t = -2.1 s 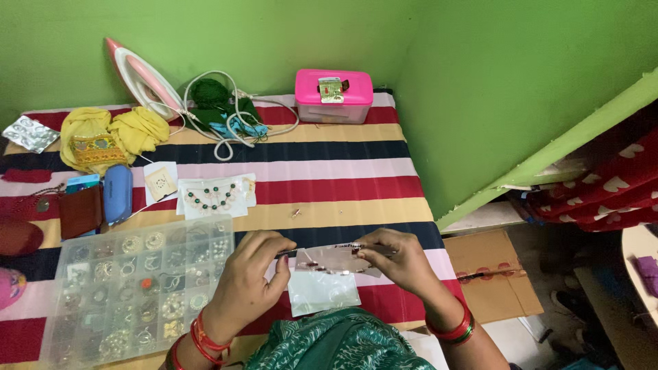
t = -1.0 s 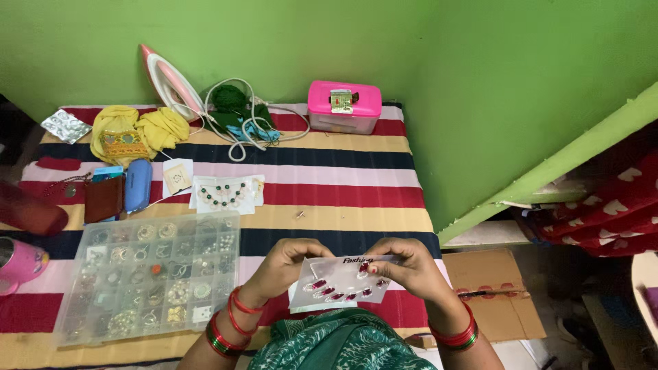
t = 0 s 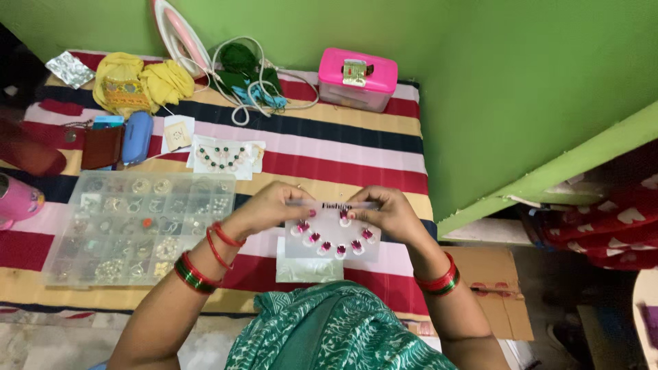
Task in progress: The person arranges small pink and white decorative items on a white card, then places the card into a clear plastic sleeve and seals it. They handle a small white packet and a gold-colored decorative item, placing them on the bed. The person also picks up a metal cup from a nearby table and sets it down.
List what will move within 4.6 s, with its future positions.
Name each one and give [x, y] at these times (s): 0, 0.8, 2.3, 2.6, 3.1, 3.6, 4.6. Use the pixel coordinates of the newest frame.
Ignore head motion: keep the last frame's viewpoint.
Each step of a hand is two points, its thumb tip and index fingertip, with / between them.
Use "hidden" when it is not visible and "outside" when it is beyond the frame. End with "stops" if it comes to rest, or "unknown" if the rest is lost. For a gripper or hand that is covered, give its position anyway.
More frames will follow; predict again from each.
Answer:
white jewelry card with pink necklace: [333, 232] [352, 269] [322, 248] [323, 248] [321, 243] [268, 243] [283, 207]
small pink and white earring: [300, 185] [300, 185] [300, 185] [300, 185] [300, 185] [300, 185] [340, 161]
left hand: [312, 215]/[318, 211] [307, 264]/[328, 256] [310, 278]/[317, 265] [310, 278]/[317, 264] [308, 273]/[314, 261] [245, 240]/[248, 230] [259, 208]/[257, 203]
right hand: [350, 215]/[349, 206] [334, 257]/[326, 247] [344, 258]/[340, 252] [348, 257]/[341, 251] [348, 256]/[341, 249] [343, 193]/[344, 191] [340, 172]/[344, 169]

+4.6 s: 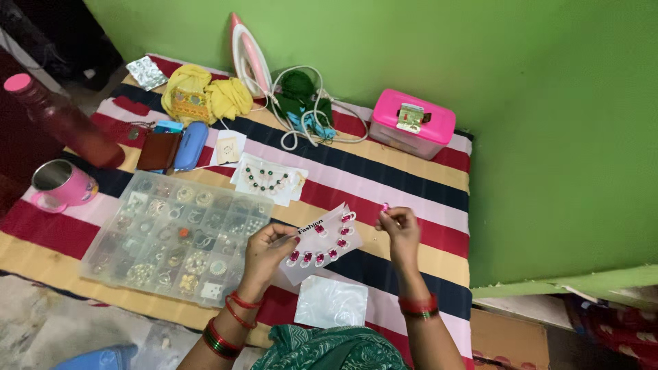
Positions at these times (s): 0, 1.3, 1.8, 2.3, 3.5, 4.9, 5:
white jewelry card with pink necklace: [320, 243] [374, 276] [363, 304] [367, 315] [363, 317] [358, 321] [358, 321]
left hand: [296, 239]/[295, 233] [350, 287]/[349, 283] [348, 317]/[359, 310] [361, 325]/[362, 314] [353, 330]/[364, 334] [359, 320]/[367, 317] [361, 321]/[366, 316]
right hand: [382, 217]/[387, 216] [362, 284]/[377, 281] [374, 315]/[375, 307] [374, 328]/[377, 319] [369, 336]/[372, 326] stops

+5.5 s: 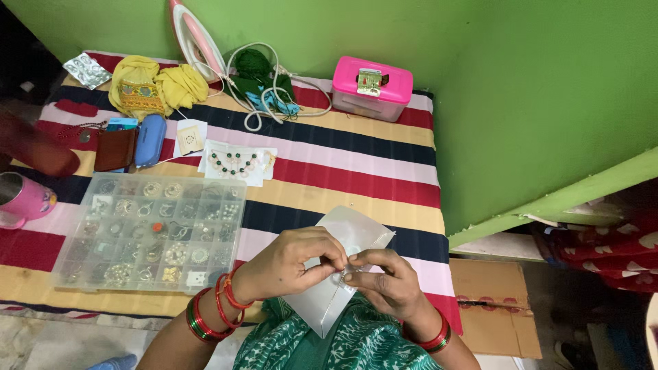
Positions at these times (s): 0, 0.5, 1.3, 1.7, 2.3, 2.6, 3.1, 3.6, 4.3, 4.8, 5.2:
white jewelry card with pink necklace: [334, 270] [335, 269] [338, 270] [340, 264] [348, 234] [335, 243] [278, 215] [288, 222] [338, 262] [351, 276] [351, 279]
left hand: [337, 270]/[337, 264] [335, 266]/[334, 262] [338, 265]/[339, 261] [342, 256]/[343, 247] [330, 256]/[332, 239] [326, 239]/[329, 233] [258, 217]/[259, 211] [269, 231]/[271, 223] [311, 268]/[317, 255] [314, 281]/[321, 270] [315, 282]/[321, 271]
right hand: [346, 286]/[348, 276] [347, 286]/[349, 275] [349, 281]/[350, 268] [348, 272]/[349, 261] [344, 247]/[348, 235] [338, 248]/[344, 226] [368, 213]/[370, 210] [353, 205]/[355, 206] [354, 201]/[350, 204] [332, 262]/[328, 259] [332, 265]/[329, 262]

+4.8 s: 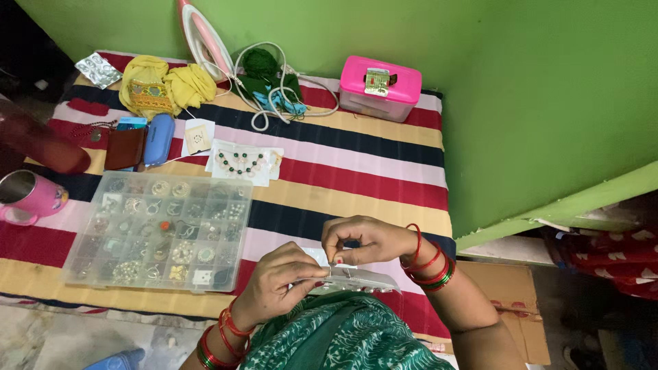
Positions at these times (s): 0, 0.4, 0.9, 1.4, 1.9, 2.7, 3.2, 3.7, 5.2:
white jewelry card with pink necklace: [355, 279] [355, 282] [356, 281] [353, 277] [352, 277] [328, 225] [351, 216] [375, 226] [356, 234]
clear plastic sleeve with white backing: [320, 267] [320, 267] [320, 267] [320, 267] [320, 267] [320, 267] [320, 267] [320, 257] [295, 203]
small pink and white earring: hidden hidden hidden hidden hidden [321, 208] [349, 202] [379, 219] [366, 230]
left hand: [318, 282]/[325, 271] [319, 284]/[325, 273] [322, 281]/[327, 270] [325, 281]/[328, 268] [324, 282]/[328, 270] [297, 210]/[305, 206] [309, 228]/[310, 216] [292, 244]/[291, 237] [290, 219]/[282, 206]
right hand: [337, 264]/[333, 261] [336, 266]/[333, 263] [338, 269]/[335, 266] [342, 273]/[337, 268] [347, 277]/[335, 266] [360, 206]/[348, 203] [376, 224]/[374, 214] [400, 243]/[398, 233] [383, 255]/[382, 244]

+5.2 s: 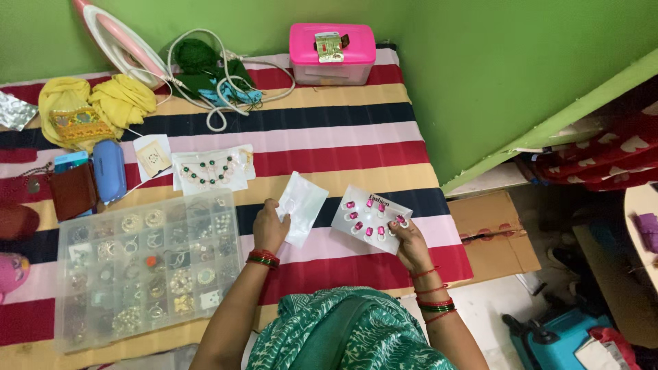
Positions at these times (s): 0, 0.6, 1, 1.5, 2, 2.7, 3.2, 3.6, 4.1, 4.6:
white jewelry card with pink necklace: [371, 219] [348, 235] [350, 242] [350, 242] [350, 242] [350, 242] [350, 242] [350, 242] [350, 242] [343, 232]
clear plastic sleeve with white backing: [301, 209] [300, 209] [319, 200] [320, 196] [320, 203] [324, 209] [315, 211] [310, 251] stops
small pink and white earring: [369, 205] [343, 223] [344, 223] [346, 223] [346, 223] [346, 223] [346, 223] [346, 223] [346, 223] [354, 218]
left hand: [288, 215]/[276, 205] [284, 205]/[282, 202] [299, 197]/[296, 195] [293, 187]/[288, 188] [303, 191]/[299, 190] [308, 207]/[303, 198] [293, 207]/[290, 199] [330, 222]/[328, 203] [329, 220]/[333, 219] [313, 204]/[313, 208]
right hand: [393, 224]/[387, 213] [362, 230]/[361, 221] [343, 207]/[344, 205] [348, 202]/[358, 194] [321, 210]/[308, 193] [315, 220]/[314, 195] [314, 238]/[313, 207] [321, 266]/[300, 243] [335, 257]/[319, 250] [351, 221]/[351, 208]

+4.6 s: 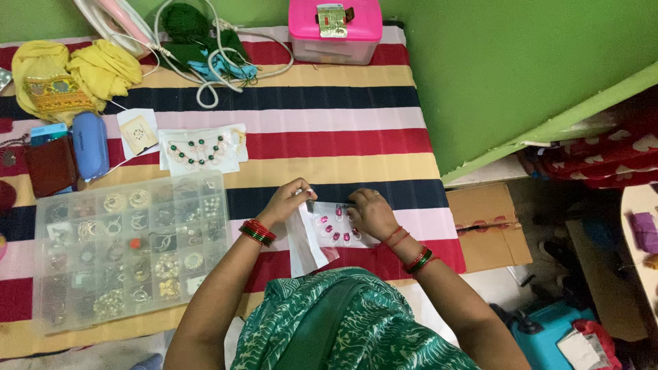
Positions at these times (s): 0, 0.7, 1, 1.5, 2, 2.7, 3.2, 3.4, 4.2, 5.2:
white jewelry card with pink necklace: [340, 225] [355, 212] [359, 214] [354, 214] [353, 215] [362, 206] [375, 189] [383, 185] [364, 203] [387, 199]
clear plastic sleeve with white backing: [307, 242] [312, 239] [312, 240] [310, 240] [308, 241] [312, 247] [325, 167] [313, 147] [313, 173] [300, 158]
small pink and white earring: [352, 208] [362, 201] [367, 203] [361, 203] [361, 203] [372, 196] [385, 183] [396, 180] [376, 197] [399, 197]
left hand: [309, 192]/[310, 196] [322, 191]/[323, 189] [323, 187]/[321, 186] [322, 188]/[323, 182] [315, 198]/[318, 201] [319, 209]/[317, 208] [305, 169]/[301, 168] [307, 182]/[303, 178] [312, 208]/[312, 196] [302, 179]/[294, 179]
right hand: [348, 211]/[349, 198] [374, 213]/[371, 210] [378, 215]/[374, 212] [370, 216]/[368, 214] [370, 215]/[369, 212] [377, 210]/[377, 206] [389, 200]/[390, 196] [397, 198]/[398, 195] [378, 214]/[381, 211] [396, 215]/[401, 211]

